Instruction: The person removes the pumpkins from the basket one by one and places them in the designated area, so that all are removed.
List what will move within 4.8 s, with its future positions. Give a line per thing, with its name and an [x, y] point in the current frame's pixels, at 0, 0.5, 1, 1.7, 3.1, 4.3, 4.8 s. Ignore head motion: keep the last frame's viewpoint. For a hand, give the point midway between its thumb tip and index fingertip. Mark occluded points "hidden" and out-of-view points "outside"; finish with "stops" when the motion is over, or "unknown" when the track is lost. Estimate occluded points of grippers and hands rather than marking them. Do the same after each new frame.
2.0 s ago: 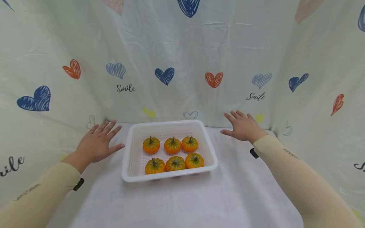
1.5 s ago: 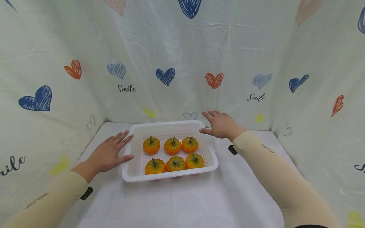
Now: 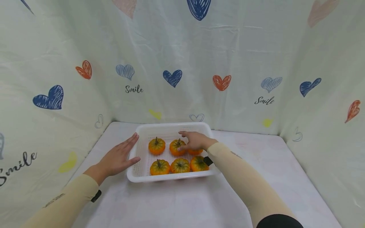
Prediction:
small orange pumpkin: [178, 148] [178, 148] [177, 149] [178, 145] [190, 131] [231, 134] [227, 141]
right hand: [176, 142] [176, 147] [176, 149] [175, 145] [186, 131] [230, 134] [226, 141]

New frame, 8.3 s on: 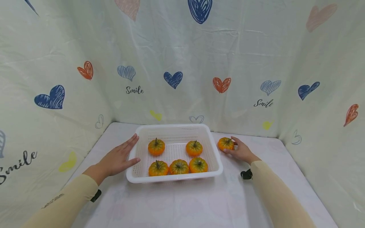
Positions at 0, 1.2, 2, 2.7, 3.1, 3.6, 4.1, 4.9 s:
right hand: [227, 144] [207, 113] [172, 123] [159, 136] [156, 143] [154, 145] [153, 147] [151, 149]

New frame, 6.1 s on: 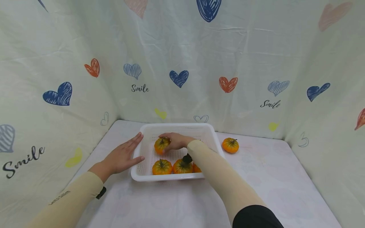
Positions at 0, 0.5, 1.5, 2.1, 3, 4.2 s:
small orange pumpkin: [163, 146] [168, 141] [172, 135] [182, 133] [213, 131] [241, 138]
right hand: [158, 145] [162, 140] [168, 134] [178, 132] [211, 130] [240, 136]

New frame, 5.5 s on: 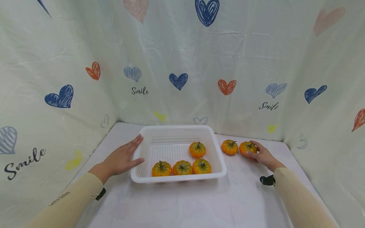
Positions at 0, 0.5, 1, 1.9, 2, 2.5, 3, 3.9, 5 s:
right hand: [248, 148] [245, 148] [246, 149] [246, 149] [246, 149] [246, 149] [246, 149] [247, 150] [265, 126]

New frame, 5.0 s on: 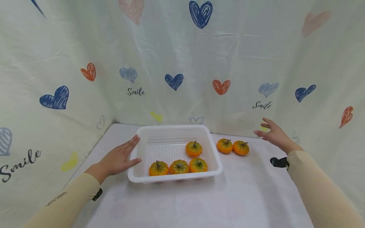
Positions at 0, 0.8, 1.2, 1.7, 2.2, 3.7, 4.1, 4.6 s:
small orange pumpkin: [194, 149] [194, 149] [194, 149] [194, 149] [194, 149] [182, 149] [181, 149] [182, 145]
right hand: [258, 125] [193, 118] [187, 128] [187, 134] [187, 139] [178, 149] [177, 148] [178, 145]

